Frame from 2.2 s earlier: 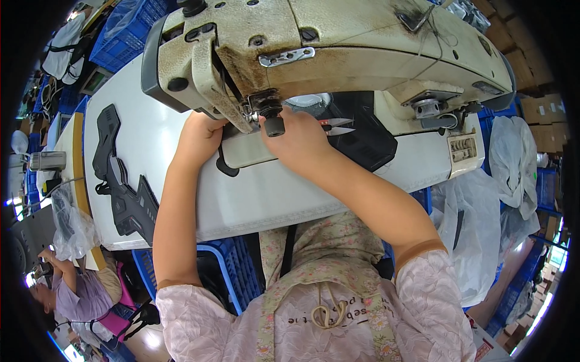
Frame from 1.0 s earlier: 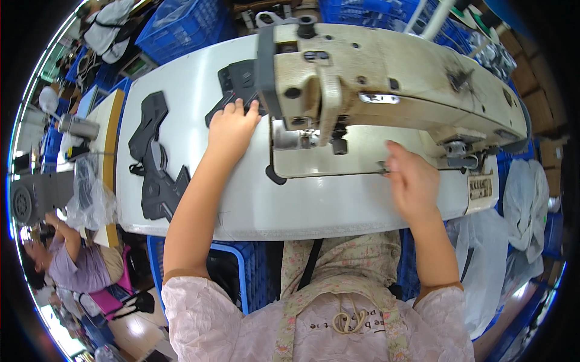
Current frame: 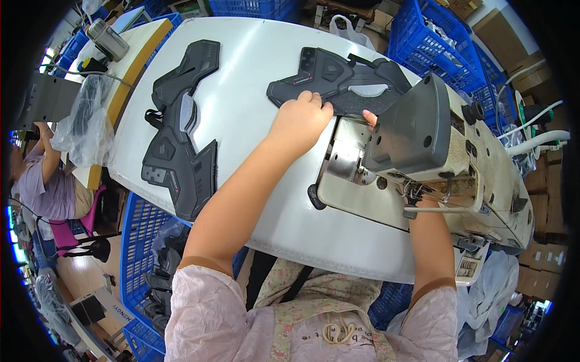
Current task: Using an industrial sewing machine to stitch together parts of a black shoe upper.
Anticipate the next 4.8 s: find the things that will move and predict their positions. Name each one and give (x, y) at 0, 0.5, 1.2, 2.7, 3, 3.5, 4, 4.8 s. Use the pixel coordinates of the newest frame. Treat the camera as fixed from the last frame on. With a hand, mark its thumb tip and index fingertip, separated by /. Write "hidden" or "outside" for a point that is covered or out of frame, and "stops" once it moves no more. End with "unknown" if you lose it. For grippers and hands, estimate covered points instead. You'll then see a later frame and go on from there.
black shoe upper: (343, 81) (345, 82) (335, 85) outside outside outside (220, 323) (207, 295)
orange-handled thread snips: hidden hidden hidden (325, 293) (312, 303) (305, 318) (319, 316) (320, 304)
left hand: (315, 119)/(324, 106) (319, 118)/(324, 106) (331, 126)/(332, 103) (157, 329)/(136, 274) (164, 332)/(145, 280) (195, 327)/(186, 299) (215, 313)/(227, 300) (219, 301)/(243, 289)
right hand: (390, 138)/(386, 122) (382, 133)/(376, 114) (395, 155)/(403, 134) (319, 300)/(321, 282) (306, 311)/(304, 294) (298, 325)/(296, 306) (309, 323)/(314, 304) (319, 314)/(329, 301)

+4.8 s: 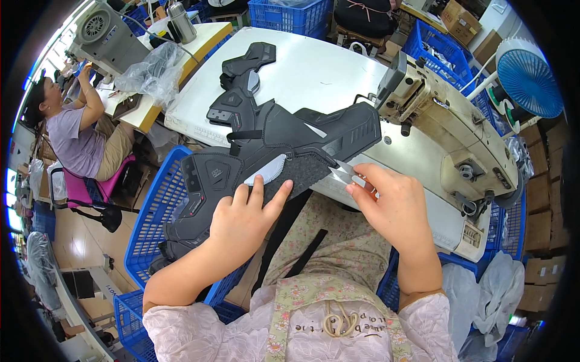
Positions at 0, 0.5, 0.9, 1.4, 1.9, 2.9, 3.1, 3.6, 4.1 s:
black shoe upper: (272, 154) (273, 153) (275, 155) (272, 156) (248, 163) (198, 250) (213, 234) (213, 234) hidden
orange-handled thread snips: (353, 176) (360, 179) (354, 170) (358, 159) (369, 172) (335, 198) (338, 195) (402, 240) hidden
black shoe upper: (241, 83) (241, 83) (241, 83) (241, 83) (241, 83) (241, 83) (241, 83) (258, 86) (221, 40)
left hand: (256, 213)/(289, 182) (254, 211)/(287, 181) (255, 211)/(290, 181) (257, 212)/(289, 183) (264, 204)/(285, 176) (195, 286)/(188, 274) (208, 197)/(204, 181) (248, 125)/(246, 120) (198, 31)/(183, 32)
right hand: (353, 188)/(360, 174) (354, 186)/(361, 176) (350, 178)/(364, 172) (352, 172)/(367, 168) (362, 183)/(378, 169) (341, 206)/(340, 189) (346, 205)/(348, 199) (418, 238)/(420, 229) (443, 296)/(442, 291)

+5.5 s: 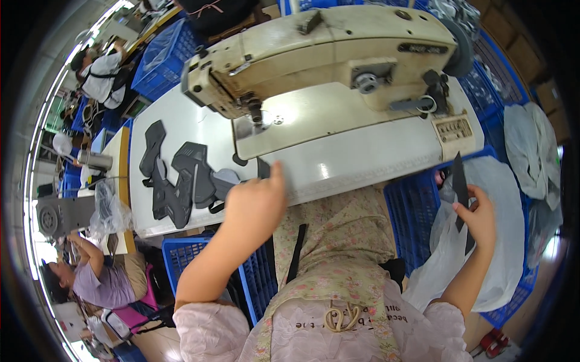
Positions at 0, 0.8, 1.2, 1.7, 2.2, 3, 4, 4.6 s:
black shoe upper: (213, 184) (268, 179) (270, 175) (263, 176) (270, 172) (278, 168) stops
black fabric lining piece: (460, 188) (323, 163) (316, 161) (316, 166) (321, 160) (289, 143) (281, 146) (281, 144)
left hand: (273, 197)/(275, 164) (277, 144)/(278, 133) (274, 139)/(268, 126) (239, 143)/(222, 131) (253, 182)/(244, 153) (275, 180)/(264, 151) stops
right hand: (456, 208)/(466, 189) (339, 189)/(346, 159) (332, 190)/(338, 158) (335, 193)/(339, 160) (343, 189)/(347, 158) (305, 166)/(288, 150) (305, 169)/(288, 155) (304, 169)/(288, 157)

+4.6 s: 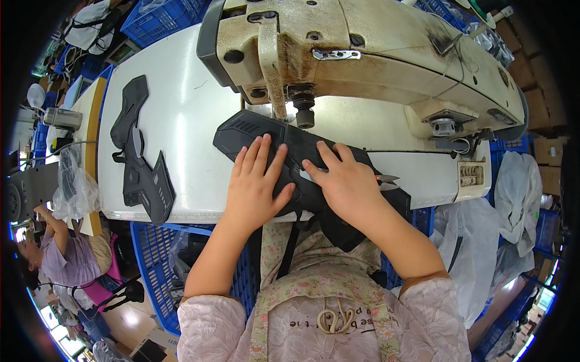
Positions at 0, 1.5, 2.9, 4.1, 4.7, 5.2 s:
orange-handled thread snips: (384, 182) hidden hidden hidden hidden (377, 161)
black shoe upper: (301, 179) (305, 164) (305, 163) (304, 146) (304, 142) (287, 157)
black fabric lining piece: (313, 150) (305, 130) (304, 132) (302, 118) (300, 113) (298, 115)
left hand: (288, 186)/(283, 146) (294, 165)/(285, 128) (292, 163)/(284, 129) (289, 142)/(266, 109) (290, 142)/(266, 112) (275, 139)/(262, 106)
right hand: (326, 180)/(310, 161) (329, 156)/(308, 142) (327, 155)/(307, 140) (323, 136)/(309, 127) (323, 137)/(316, 130) (308, 147)/(294, 130)

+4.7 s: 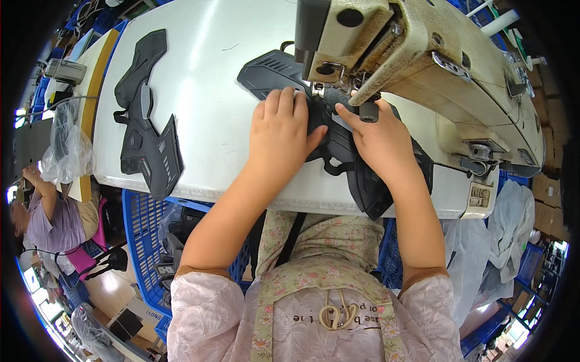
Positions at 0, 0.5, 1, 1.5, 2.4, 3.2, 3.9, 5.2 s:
orange-handled thread snips: hidden (408, 167) (408, 167) (406, 161) (405, 154) (416, 173) (392, 170) (387, 161)
black shoe upper: (335, 131) (315, 143) (315, 144) (311, 133) (309, 122) (301, 133) (278, 135) (276, 127)
black fabric lining piece: (337, 100) (336, 102) (334, 102) (334, 96) (336, 94) (335, 124) (321, 124) (311, 120)
left hand: (321, 128)/(302, 91) (305, 122)/(298, 83) (304, 120)/(299, 88) (302, 102)/(302, 76) (304, 90)/(302, 65) (295, 125)/(310, 103) (272, 120)/(303, 107) (271, 105)/(296, 92)
right hand: (355, 129)/(349, 120) (339, 137)/(329, 116) (342, 140)/(334, 118) (340, 131)/(336, 111) (339, 116)/(336, 97) (363, 150)/(346, 123) (333, 159)/(320, 139) (328, 145)/(315, 124)

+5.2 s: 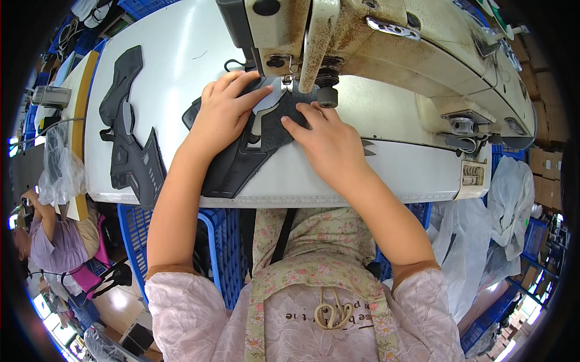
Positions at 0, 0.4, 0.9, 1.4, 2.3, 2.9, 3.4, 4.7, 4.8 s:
orange-handled thread snips: (367, 148) (373, 144) (377, 139) (382, 129) (386, 112) (386, 108) (378, 126) (377, 114) (378, 113)
black shoe upper: (252, 127) (254, 124) (262, 123) (277, 122) (285, 109) (283, 107) (275, 118) (273, 101) (274, 100)
black fabric lining piece: (285, 116) (285, 116) (292, 116) (300, 113) (307, 99) (308, 98) (299, 97) hidden hidden
left hand: (246, 106)/(268, 90) (251, 105)/(268, 94) (248, 119)/(269, 102) (263, 116)/(275, 96) (276, 111)/(275, 89) (272, 104)/(273, 88) (272, 109)/(274, 86) (275, 83)/(275, 69) (274, 81)/(274, 66)
right hand: (305, 138)/(290, 119) (310, 130)/(296, 111) (315, 128)/(304, 114) (317, 113)/(308, 105) (323, 88)/(322, 89) (322, 94)/(328, 93) (317, 120)/(306, 109) (306, 89)/(311, 86) (307, 85)/(317, 89)

